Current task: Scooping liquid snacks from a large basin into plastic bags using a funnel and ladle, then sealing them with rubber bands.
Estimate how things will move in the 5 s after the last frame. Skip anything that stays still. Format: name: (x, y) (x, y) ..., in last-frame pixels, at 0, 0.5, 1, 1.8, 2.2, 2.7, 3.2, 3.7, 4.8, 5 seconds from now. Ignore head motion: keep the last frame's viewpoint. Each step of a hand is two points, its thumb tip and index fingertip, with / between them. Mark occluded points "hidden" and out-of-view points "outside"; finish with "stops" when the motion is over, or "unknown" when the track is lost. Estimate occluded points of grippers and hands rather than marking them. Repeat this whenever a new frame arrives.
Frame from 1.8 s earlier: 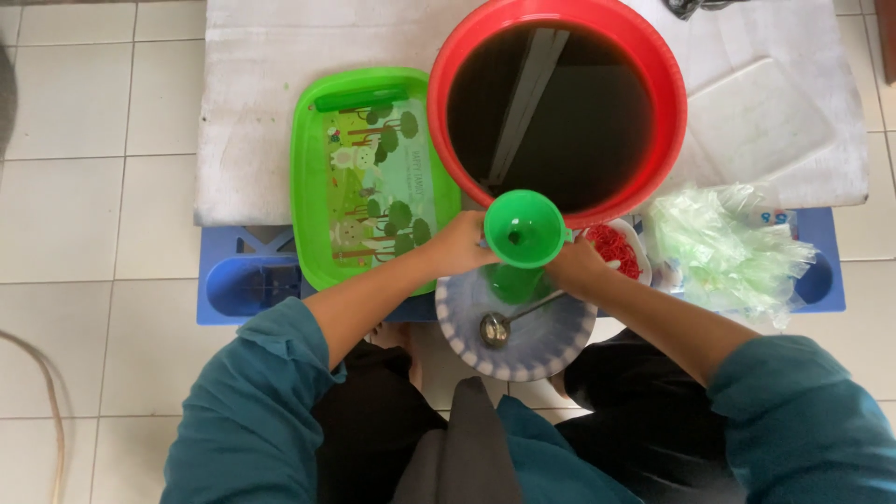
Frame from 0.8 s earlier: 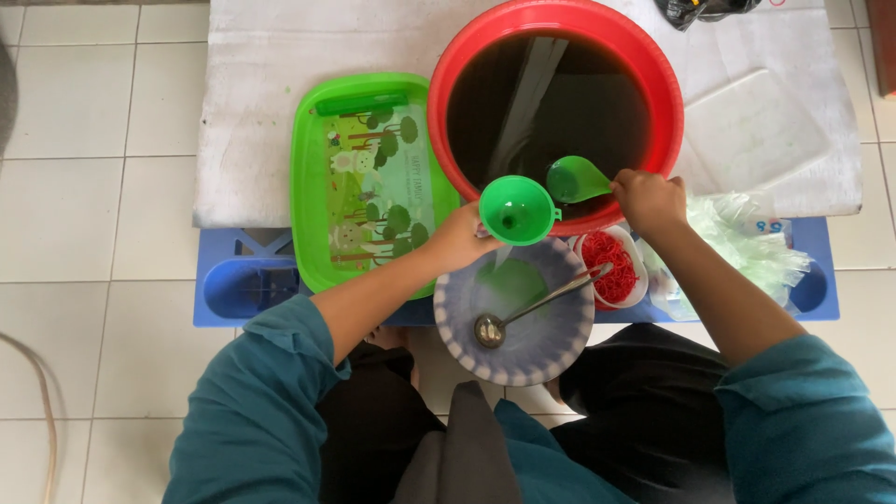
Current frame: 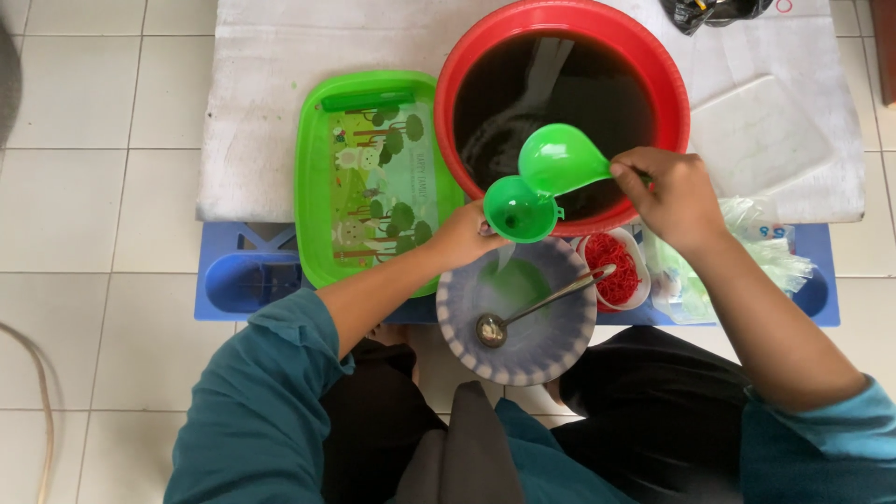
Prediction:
green plastic ladle: (570, 161) (562, 166) (591, 183) (585, 146) (571, 170) (588, 169) (589, 176) (570, 161) (578, 183) (586, 163)
right hand: (617, 165)/(611, 169) (601, 170)/(603, 164) (618, 186)/(630, 184) (633, 160)/(633, 160) (616, 169)/(624, 166) (625, 179)/(634, 172) (623, 185)/(632, 183) (620, 174)/(619, 170) (611, 198)/(617, 190) (623, 181)/(626, 176)

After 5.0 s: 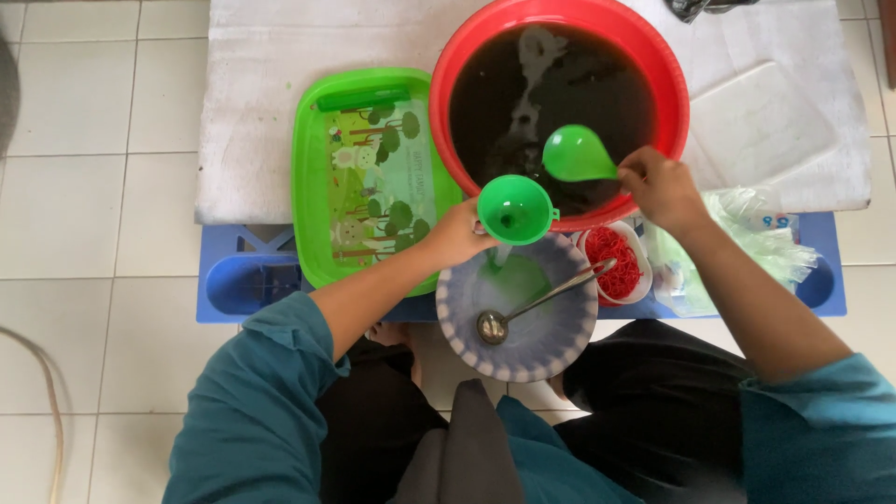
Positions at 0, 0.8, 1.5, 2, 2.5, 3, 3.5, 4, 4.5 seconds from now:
green plastic ladle: (582, 157) (581, 136) (579, 164) (557, 165) (582, 145) (581, 170) (557, 154) (575, 142) (591, 160)
right hand: (620, 174)/(624, 170) (627, 160)/(628, 144) (618, 183)/(618, 176) (604, 181)/(601, 166) (618, 172)/(621, 156) (615, 187)/(619, 180) (602, 178)/(597, 165) (616, 166)/(619, 154) (628, 177)/(632, 171)

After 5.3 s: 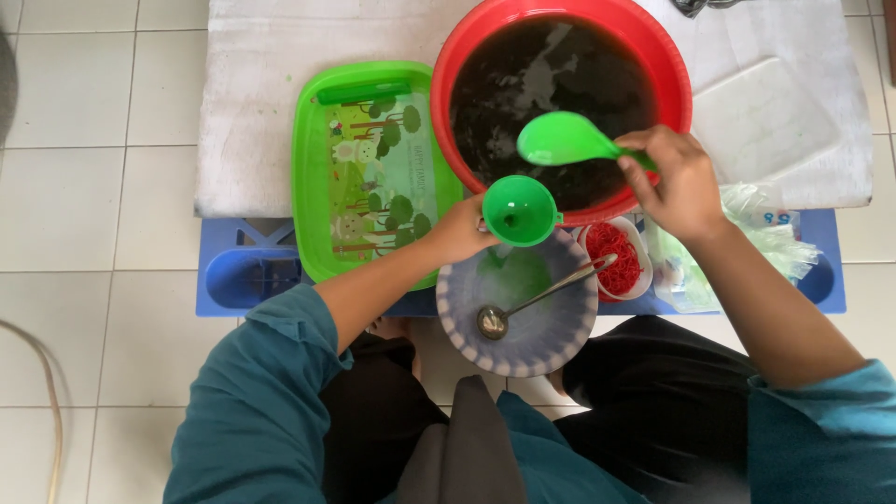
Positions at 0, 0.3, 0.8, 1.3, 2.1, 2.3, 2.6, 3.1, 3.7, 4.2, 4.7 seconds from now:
green plastic ladle: (574, 141) (594, 153) (588, 151) (564, 168) (595, 177) (589, 163) (577, 145) (570, 152) (590, 179) (579, 141) (581, 134)
right hand: (624, 159)/(620, 148) (631, 172)/(635, 160) (633, 170)/(631, 166) (620, 181)/(611, 166) (635, 187)/(633, 180) (634, 175)/(631, 169) (634, 165)/(624, 154) (621, 175)/(618, 154) (630, 191)/(626, 182) (638, 167)/(628, 153) (635, 164)/(631, 142)

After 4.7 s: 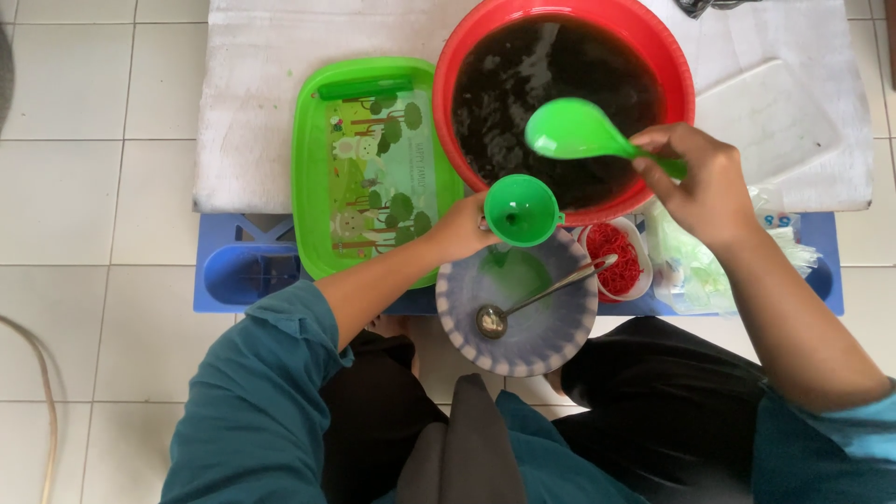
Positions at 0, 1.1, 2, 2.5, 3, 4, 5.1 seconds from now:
green plastic ladle: (585, 133) (578, 147) (597, 176) (591, 147) (570, 169) (592, 148) (598, 177)
right hand: (639, 164)/(636, 142) (640, 168)/(630, 158) (632, 193)/(631, 183) (642, 170)/(634, 161) (627, 184)/(619, 167) (641, 170)/(632, 163) (639, 188)/(633, 182)

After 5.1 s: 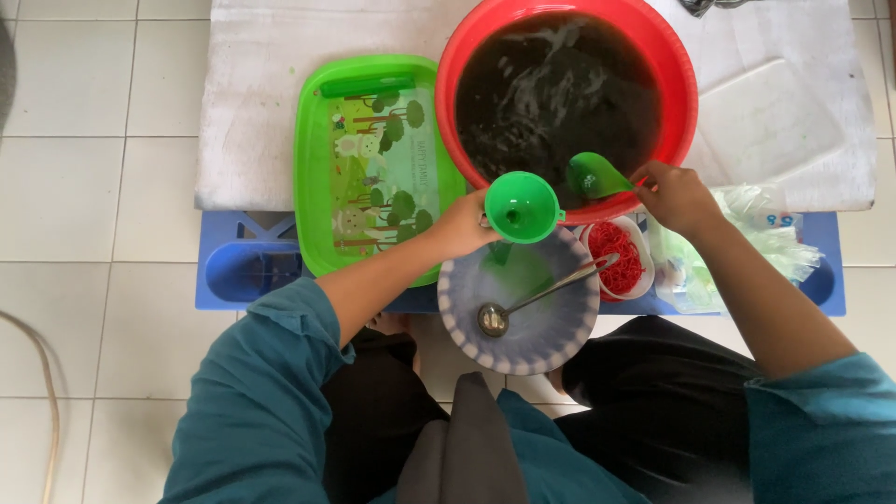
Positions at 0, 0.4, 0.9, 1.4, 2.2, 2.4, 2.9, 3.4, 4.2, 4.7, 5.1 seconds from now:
green plastic funnel: (522, 207) (522, 208) (523, 211) (523, 209) (522, 212) (523, 209) (522, 210) (523, 209) (520, 207) (525, 199) (526, 188)
green plastic ladle: (601, 176) (595, 141) (572, 163) (602, 180) (568, 172) (579, 154) (600, 176) (590, 137) (591, 142) (593, 163) (586, 234)
right hand: (642, 187)/(636, 181) (648, 168)/(637, 161) (625, 189)/(620, 173) (640, 192)/(635, 185) (630, 191)/(619, 174) (633, 179)/(628, 161) (638, 193)/(633, 182) (647, 165)/(635, 156) (638, 173)/(634, 154) (636, 184)/(633, 171) (633, 232)/(627, 223)

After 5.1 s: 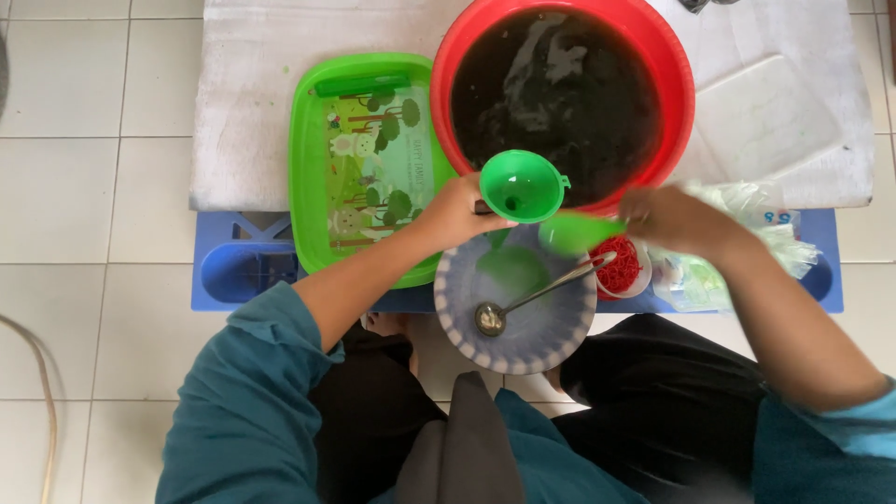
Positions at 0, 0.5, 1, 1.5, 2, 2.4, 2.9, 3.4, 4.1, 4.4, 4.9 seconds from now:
green plastic funnel: (521, 188) (531, 191) (531, 192) (549, 235) (507, 270) (496, 273) stops
green plastic ladle: (582, 232) (525, 271) (530, 260) stops
narrow clear plastic bag: (498, 235) (495, 236) (496, 235) (488, 206) (497, 210) (525, 212) (553, 218) (551, 217) (545, 216) (538, 213) (523, 209)
red rubber band: hidden hidden hidden hidden hidden hidden hidden hidden (629, 232) (612, 201) (565, 183)
left hand: (518, 222)/(517, 200) (525, 218)/(522, 210) (527, 217)/(522, 206) (508, 190)/(510, 181) (513, 186)/(522, 181) (542, 192)/(552, 190) (568, 201)/(576, 201) (567, 201)/(573, 199) (562, 196)/(567, 195) (552, 186)/(559, 187) (544, 180)/(550, 175)
right hand: (630, 230)/(624, 221) (565, 270)/(558, 259) (565, 217)/(557, 205) (582, 244)/(571, 235) (542, 286)/(516, 268) (610, 234)/(610, 229) (626, 271)/(619, 268) (619, 247)/(618, 244) (631, 233)/(628, 231) (618, 202)/(612, 192) (566, 194)/(559, 177)

